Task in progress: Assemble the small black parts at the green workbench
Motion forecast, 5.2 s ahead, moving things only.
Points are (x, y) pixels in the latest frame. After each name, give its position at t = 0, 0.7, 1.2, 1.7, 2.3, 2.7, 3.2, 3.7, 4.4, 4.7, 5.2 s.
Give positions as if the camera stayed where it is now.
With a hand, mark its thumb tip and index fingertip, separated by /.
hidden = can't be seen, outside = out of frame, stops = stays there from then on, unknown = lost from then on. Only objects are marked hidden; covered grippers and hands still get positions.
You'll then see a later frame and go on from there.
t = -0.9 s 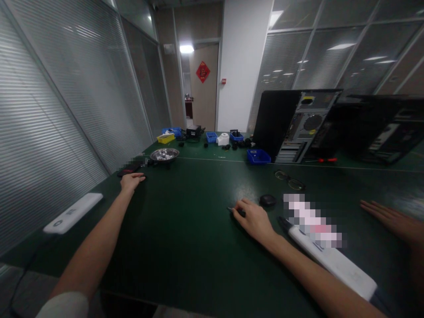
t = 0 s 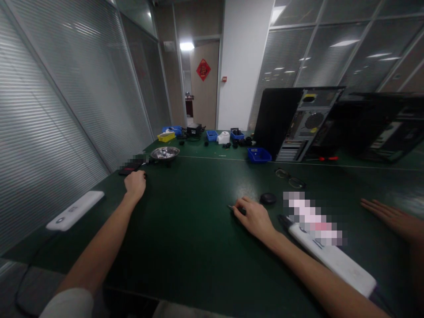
small black plastic part: (144, 176) (145, 176) (222, 214) (221, 214) (223, 214) (220, 212) (222, 211) (193, 185) (146, 175) stops
left hand: (144, 177)/(145, 176) (147, 176)/(145, 176) (222, 217)/(221, 215) (220, 216)/(223, 212) (219, 217)/(227, 215) (219, 215)/(230, 207) (219, 215)/(227, 210) (191, 188)/(195, 184) (146, 175)/(148, 174) stops
right hand: (235, 208)/(237, 211) (235, 208)/(237, 211) (234, 209)/(235, 211) (232, 214)/(233, 217) (228, 215)/(229, 217) (231, 211)/(232, 213) (237, 208)/(239, 211) stops

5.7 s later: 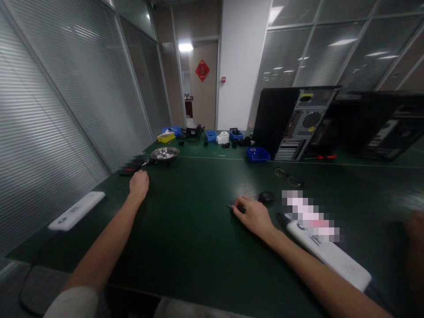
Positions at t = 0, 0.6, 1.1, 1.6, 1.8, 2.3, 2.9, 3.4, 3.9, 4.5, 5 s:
small black plastic part: hidden hidden (154, 174) (221, 210) (220, 210) (221, 211) (222, 211) (219, 208) (220, 209) (182, 180) (153, 175)
left hand: (148, 176)/(148, 178) (146, 176)/(145, 177) (156, 175)/(155, 175) (222, 214)/(221, 213) (220, 212)/(221, 208) (219, 212)/(222, 209) (220, 212)/(224, 210) (217, 212)/(227, 206) (216, 213)/(226, 206) (180, 181)/(185, 178) (152, 176)/(155, 173)
right hand: (235, 207)/(237, 209) (235, 206)/(237, 209) (235, 207)/(237, 209) (232, 208)/(234, 210) (229, 211)/(231, 212) (229, 211)/(231, 212) (228, 211)/(229, 213) (229, 208)/(231, 210) (237, 206)/(239, 208) stops

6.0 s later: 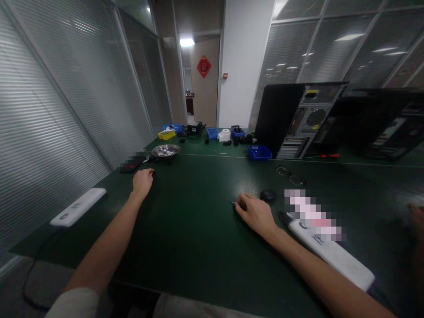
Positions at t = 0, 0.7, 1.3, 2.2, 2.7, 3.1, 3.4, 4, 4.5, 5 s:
small black-handled screwdriver: (241, 204) (241, 204) (241, 204) (241, 205) (237, 209) (237, 209) (236, 210) (234, 211) (236, 208) (242, 206)
small black plastic part: (153, 172) (153, 173) (152, 171) (208, 187) (222, 208) (222, 208) (222, 209) (223, 210) (222, 207) (223, 207)
left hand: (152, 173)/(155, 171) (151, 173)/(153, 170) (151, 174)/(153, 172) (203, 189)/(203, 188) (220, 210)/(224, 204) (221, 209)/(224, 206) (220, 209)/(224, 207) (221, 211)/(227, 208) (221, 210)/(230, 202) (221, 211)/(227, 207)
right hand: (237, 203)/(240, 205) (237, 204)/(240, 205) (237, 204)/(239, 206) (237, 204)/(239, 205) (231, 208)/(232, 211) (232, 210)/(232, 212) (231, 210)/(231, 213) (229, 211)/(230, 212) (231, 206)/(232, 206) (237, 205)/(240, 207)

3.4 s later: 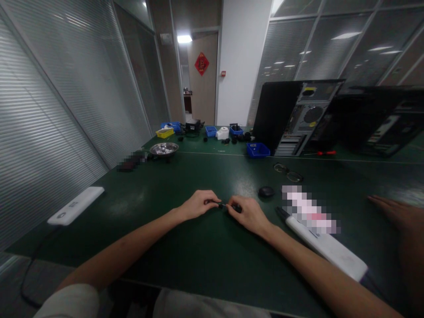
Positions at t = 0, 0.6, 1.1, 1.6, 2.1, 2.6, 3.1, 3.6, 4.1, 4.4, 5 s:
small black-handled screwdriver: (235, 207) (232, 208) (235, 205) (240, 202) (241, 199) (241, 199) (240, 199) (240, 200) (240, 200) (239, 201) (233, 205)
small black plastic part: (221, 206) (222, 207) (221, 204) (222, 204) (210, 191) (149, 172) (148, 172) (148, 173) (167, 170) (218, 202) (218, 203)
left hand: (219, 206)/(223, 203) (220, 207)/(226, 204) (220, 206)/(229, 198) (220, 208)/(225, 204) (207, 193)/(212, 188) (149, 173)/(150, 170) (148, 173)/(150, 172) (148, 173)/(148, 173) (169, 172)/(168, 172) (216, 203)/(216, 203) (216, 205)/(218, 205)
right hand: (229, 206)/(230, 209) (227, 207)/(229, 208) (229, 203)/(231, 203) (235, 202)/(239, 203) (236, 199)/(240, 201) (236, 198)/(240, 201) (236, 198)/(240, 201) (235, 198)/(239, 201) (236, 199)/(239, 201) (235, 199)/(239, 200) (228, 205)/(230, 206)

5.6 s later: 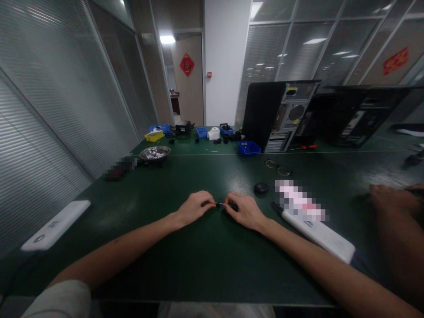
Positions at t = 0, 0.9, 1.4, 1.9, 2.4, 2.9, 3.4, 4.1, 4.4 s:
small black plastic part: (217, 205) (219, 208) (216, 202) (217, 202) (191, 168) (157, 168) stops
left hand: (215, 206)/(216, 207) (216, 210)/(223, 208) (217, 207)/(226, 198) (215, 204)/(222, 201) (189, 172)/(192, 167) (159, 168)/(160, 166) stops
right hand: (227, 205)/(227, 206) (224, 208)/(225, 208) (225, 202)/(227, 202) (232, 201)/(235, 202) stops

